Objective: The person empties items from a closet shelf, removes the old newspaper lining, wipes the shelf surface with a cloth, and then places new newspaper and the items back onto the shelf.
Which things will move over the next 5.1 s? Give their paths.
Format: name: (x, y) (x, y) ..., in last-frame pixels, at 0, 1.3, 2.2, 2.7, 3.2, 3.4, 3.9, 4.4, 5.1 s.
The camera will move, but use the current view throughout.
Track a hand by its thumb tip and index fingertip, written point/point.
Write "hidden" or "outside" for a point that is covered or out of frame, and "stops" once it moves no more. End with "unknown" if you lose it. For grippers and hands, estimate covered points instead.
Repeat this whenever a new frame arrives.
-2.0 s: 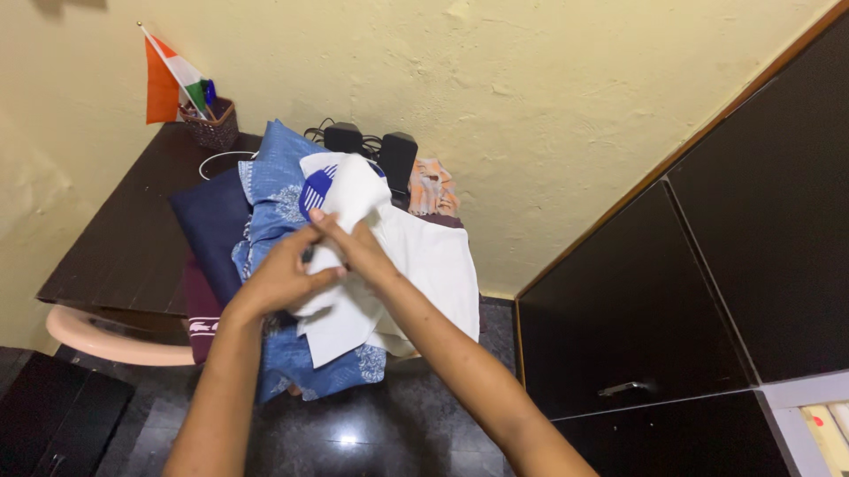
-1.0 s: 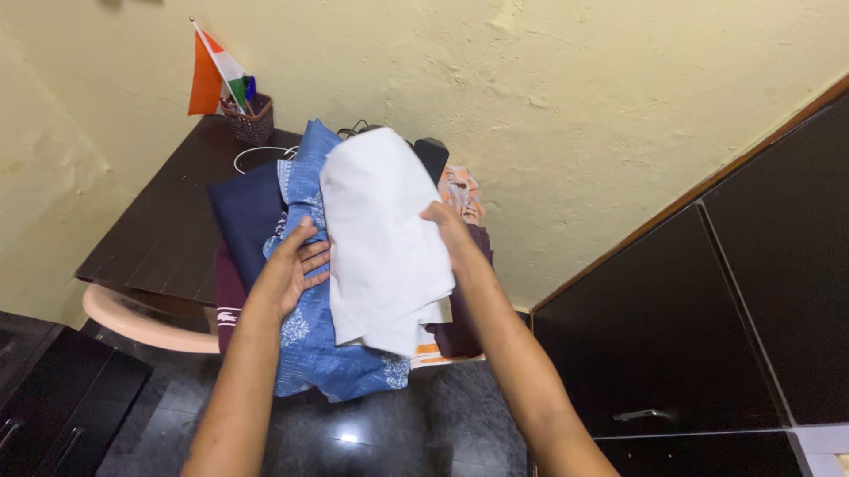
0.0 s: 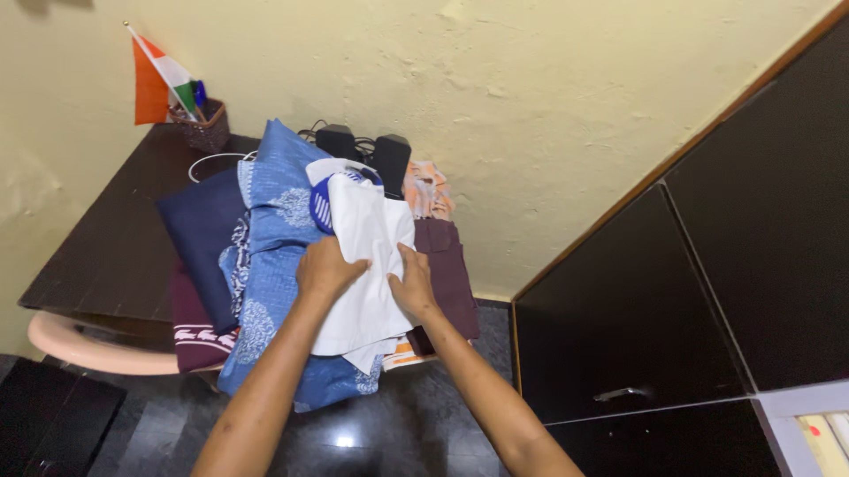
folded plain white garment: (365, 272) (776, 476) outside outside outside outside outside stops
left hand: (368, 265)/(344, 256) (841, 474)/(845, 412) outside outside outside outside outside (568, 331)/(577, 326) (366, 304)/(368, 281)
right hand: (390, 277)/(403, 244) outside outside outside outside outside outside (573, 336)/(577, 318) (378, 323)/(430, 275)

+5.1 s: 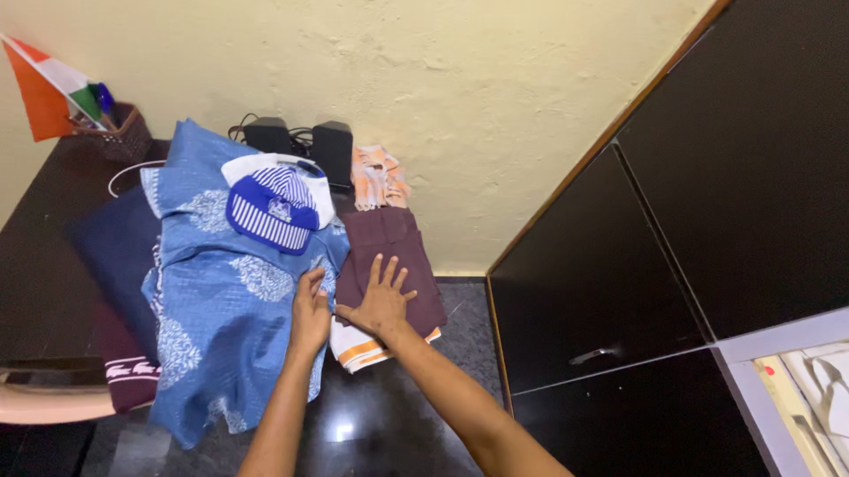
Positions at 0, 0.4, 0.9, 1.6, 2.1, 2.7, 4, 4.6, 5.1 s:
folded maroon trousers: (389, 269) (394, 260) (424, 253) (386, 270) (432, 261) (712, 346) outside outside outside
left hand: (320, 294)/(319, 270) (325, 293)/(321, 269) (340, 284)/(334, 272) (387, 265)/(369, 241) (384, 267)/(390, 251) (625, 323)/(604, 263) outside outside outside
right hand: (335, 311)/(383, 255) (372, 279)/(383, 246) (448, 246)/(444, 241) (382, 290)/(385, 256) (469, 264)/(471, 260) (679, 380)/(744, 335) outside outside outside

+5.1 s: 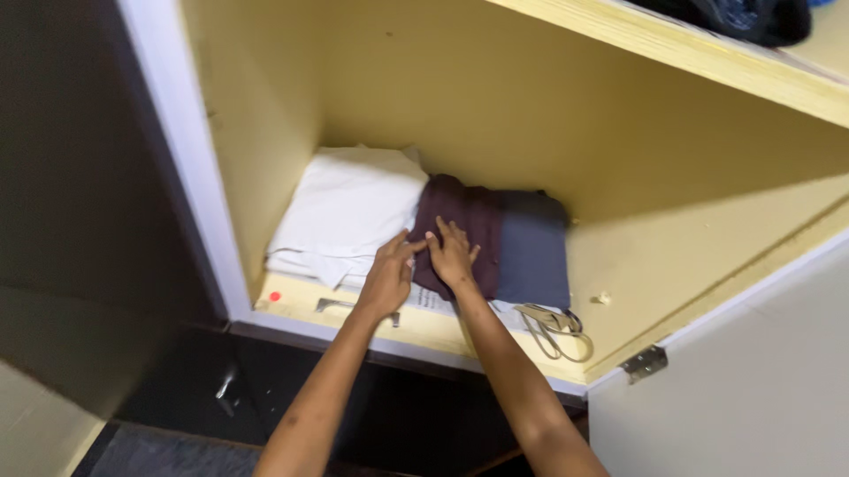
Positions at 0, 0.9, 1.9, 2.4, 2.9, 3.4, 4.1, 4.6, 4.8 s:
left hand: (407, 263)/(420, 239) outside outside unknown
right hand: (428, 234)/(439, 217) outside outside unknown

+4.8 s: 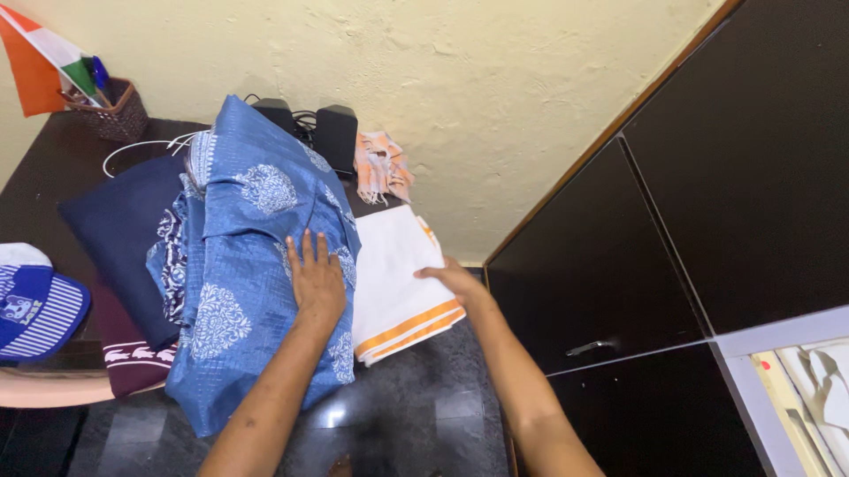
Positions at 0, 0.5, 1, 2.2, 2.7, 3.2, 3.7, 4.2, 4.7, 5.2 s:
white cloth with orange border: (401, 282) (443, 259) (464, 279) outside outside outside stops
blue patterned cloth: (263, 262) (251, 267) (249, 267) (249, 267) (249, 267) (249, 267) (249, 267) (301, 249) (332, 264) (335, 258)
left hand: (334, 274)/(329, 252) (352, 265)/(342, 248) (374, 239)/(369, 227) (811, 432)/(819, 411) (757, 434)/(771, 409) (716, 391)/(729, 391) (419, 262)/(410, 235) (278, 222)/(168, 205) (319, 219)/(283, 189) (332, 243)/(254, 206)
right hand: (418, 275)/(415, 266) (478, 246)/(474, 229) (494, 262)/(487, 242) outside outside (790, 372)/(793, 361) (444, 285)/(446, 260) (318, 261)/(349, 219) (335, 292)/(346, 245) (321, 289)/(345, 244)

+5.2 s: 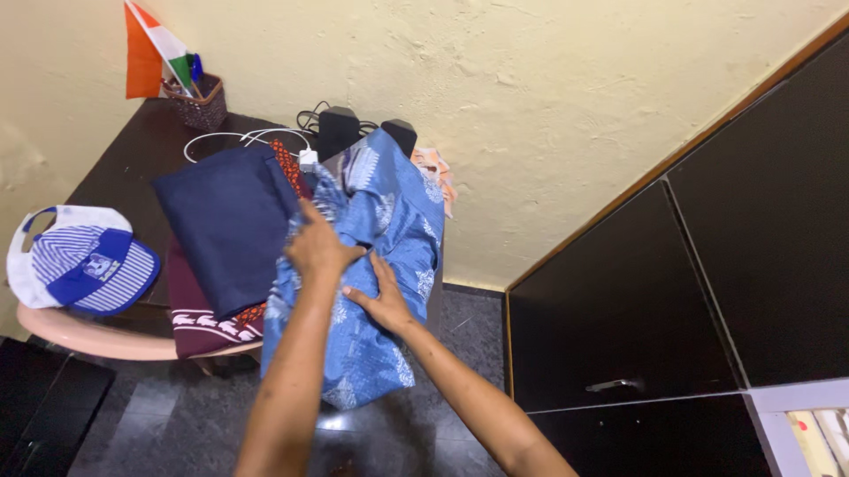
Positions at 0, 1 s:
blue patterned cloth: (363, 265) (462, 292)
left hand: (365, 250)/(299, 208) (429, 276)/(437, 257)
right hand: (347, 293)/(374, 254) (516, 273)/(538, 265)

